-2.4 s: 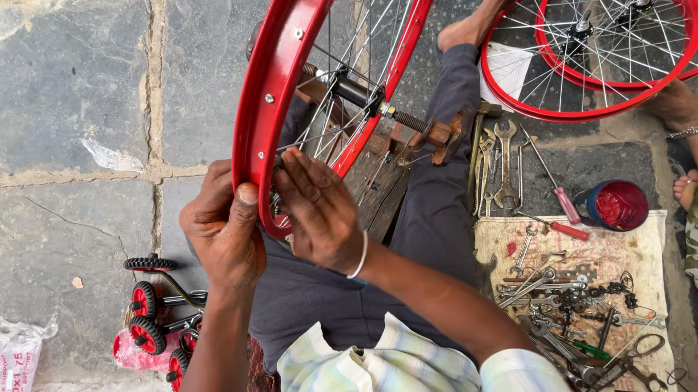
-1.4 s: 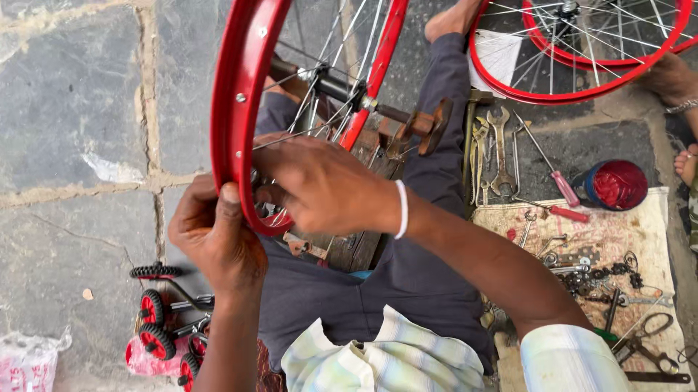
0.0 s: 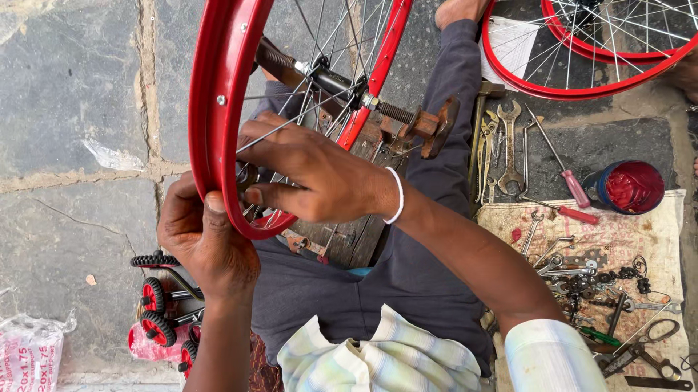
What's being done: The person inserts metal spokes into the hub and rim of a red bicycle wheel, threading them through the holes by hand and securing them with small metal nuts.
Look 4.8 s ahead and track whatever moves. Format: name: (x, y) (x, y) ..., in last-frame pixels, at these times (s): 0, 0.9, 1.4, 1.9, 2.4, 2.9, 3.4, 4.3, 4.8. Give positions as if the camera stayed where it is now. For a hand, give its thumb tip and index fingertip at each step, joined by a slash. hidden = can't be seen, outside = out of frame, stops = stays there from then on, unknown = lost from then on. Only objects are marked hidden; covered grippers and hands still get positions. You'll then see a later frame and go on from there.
red spoked bicycle wheel: (305, 87) (290, 115) (370, 63) (389, 64) (401, 78) (376, 91) (346, 96) (217, 125) (334, 112)
small round metal spoke key: (245, 174) (366, 198) (416, 220) (395, 211) hidden hidden hidden hidden hidden
left hand: (214, 199)/(217, 182) (202, 237)/(214, 203) (333, 122)/(326, 101) (334, 112)/(326, 102) (302, 191)/(305, 189) (327, 200)/(314, 184) (335, 204)/(316, 190) (248, 166)/(143, 127) (324, 211)/(308, 202)
right hand: (248, 204)/(215, 164) (362, 217)/(368, 196) (413, 230)/(418, 227) (393, 224)/(398, 211) (389, 162)/(389, 147) (389, 152)/(386, 138) (387, 152)/(388, 140) stops

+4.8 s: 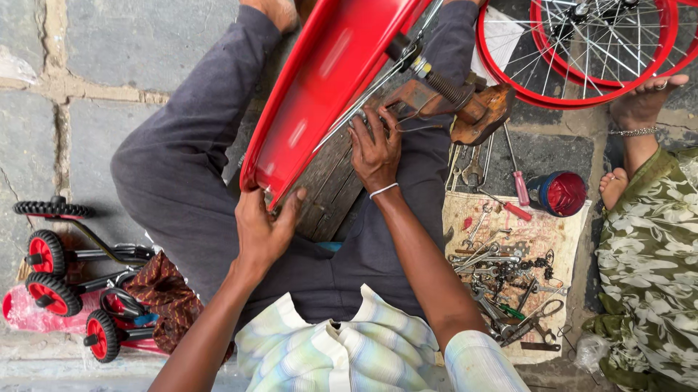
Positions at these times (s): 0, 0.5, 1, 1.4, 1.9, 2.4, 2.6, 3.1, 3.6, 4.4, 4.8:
red spoked bicycle wheel: (338, 76) (351, 71) (346, 72) (342, 72) (341, 77) (336, 73) (336, 66) (373, 49) (414, 46) (456, 79) (438, 53)
small round metal spoke key: hidden hidden hidden hidden hidden hidden (342, 151) (329, 129) (334, 125) (373, 144) (365, 126)
left hand: (299, 186)/(281, 172) (304, 184)/(284, 164) (305, 187)/(280, 163) (281, 200)/(242, 174) (305, 183)/(268, 153) (304, 178)/(294, 168) (269, 202)/(250, 176) (276, 156)/(259, 137) (291, 148)/(278, 127) (329, 161)/(326, 123) (319, 143)/(299, 97)
right hand: (354, 132)/(358, 120) (354, 133)/(358, 119) (354, 132)/(357, 120) (353, 132)/(356, 121) (353, 132)/(356, 119) (351, 132)/(355, 121) (335, 163)/(342, 151) (313, 155)/(321, 105) (308, 157)/(332, 97) (341, 145)/(366, 109) (335, 109)/(355, 98)

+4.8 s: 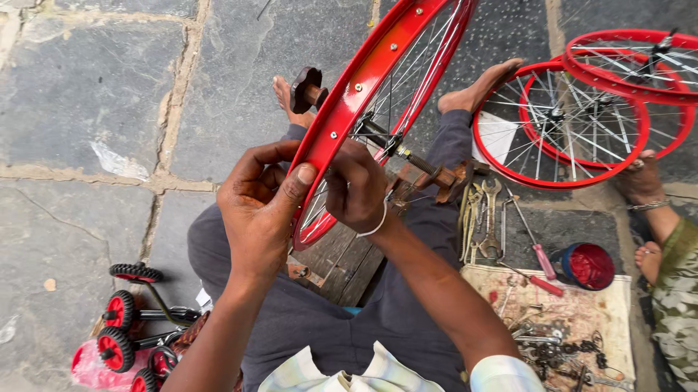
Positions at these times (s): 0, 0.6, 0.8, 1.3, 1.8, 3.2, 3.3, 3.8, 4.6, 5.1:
red spoked bicycle wheel: (373, 118) (378, 119) (377, 123) (374, 119) (382, 124) (415, 99) (412, 95) (399, 100) (362, 141) (362, 141)
small round metal spoke key: (341, 165) (338, 155) (337, 153) hidden hidden (504, 69) (504, 67) (509, 118) (413, 210) (453, 153)
left hand: (307, 168)/(299, 148) (305, 171)/(298, 152) (306, 171)/(298, 150) (300, 176)/(296, 166) (312, 187)/(305, 164) (353, 228)/(354, 212) (350, 228)/(351, 210) (349, 228)/(352, 211) (319, 202)/(321, 207) (357, 187)/(355, 181)
right hand: (325, 159)/(331, 147) (328, 163)/(338, 151) (334, 159)/(350, 142) (310, 189)/(298, 145) (324, 182)/(325, 162) (503, 77)/(494, 78) (505, 76)/(496, 76) (522, 105)/(506, 109) (406, 203)/(415, 207) (525, 154)/(515, 164)

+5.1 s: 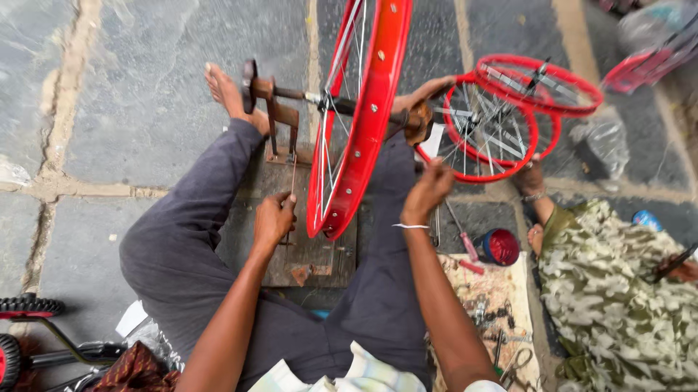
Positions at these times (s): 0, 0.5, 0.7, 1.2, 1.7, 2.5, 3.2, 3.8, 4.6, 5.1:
red spoked bicycle wheel: (358, 109) (371, 78) (376, 75) (377, 71) (374, 76) (378, 77) stops
small round metal spoke key: (380, 163) (448, 63) hidden hidden hidden hidden hidden hidden hidden hidden
left hand: (293, 197)/(289, 192) (320, 209)/(322, 188) (321, 207)/(325, 187) (323, 202)/(326, 182) (329, 210)/(329, 191) (328, 210)/(330, 190) (330, 209)/(332, 190) (344, 219)/(328, 190) (334, 216)/(327, 189) (338, 214)/(337, 198)
right hand: (440, 161)/(431, 170) (442, 67)/(438, 79) (458, 62)/(444, 71) (462, 59)/(450, 69) (460, 59)/(447, 68) (463, 59)/(449, 69) stops

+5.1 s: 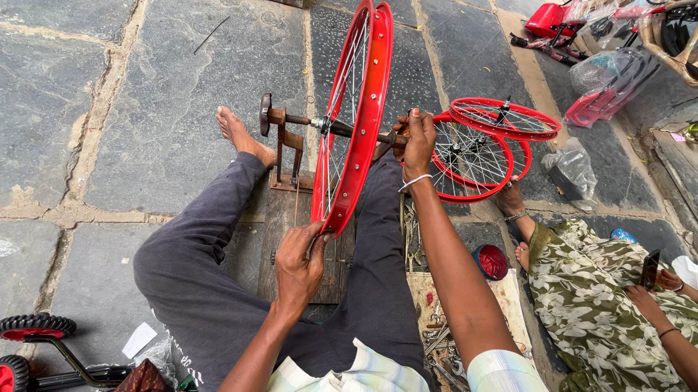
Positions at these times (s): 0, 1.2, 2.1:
left hand: (326, 237)/(324, 223) (320, 240)/(319, 225) (303, 190)/(299, 178)

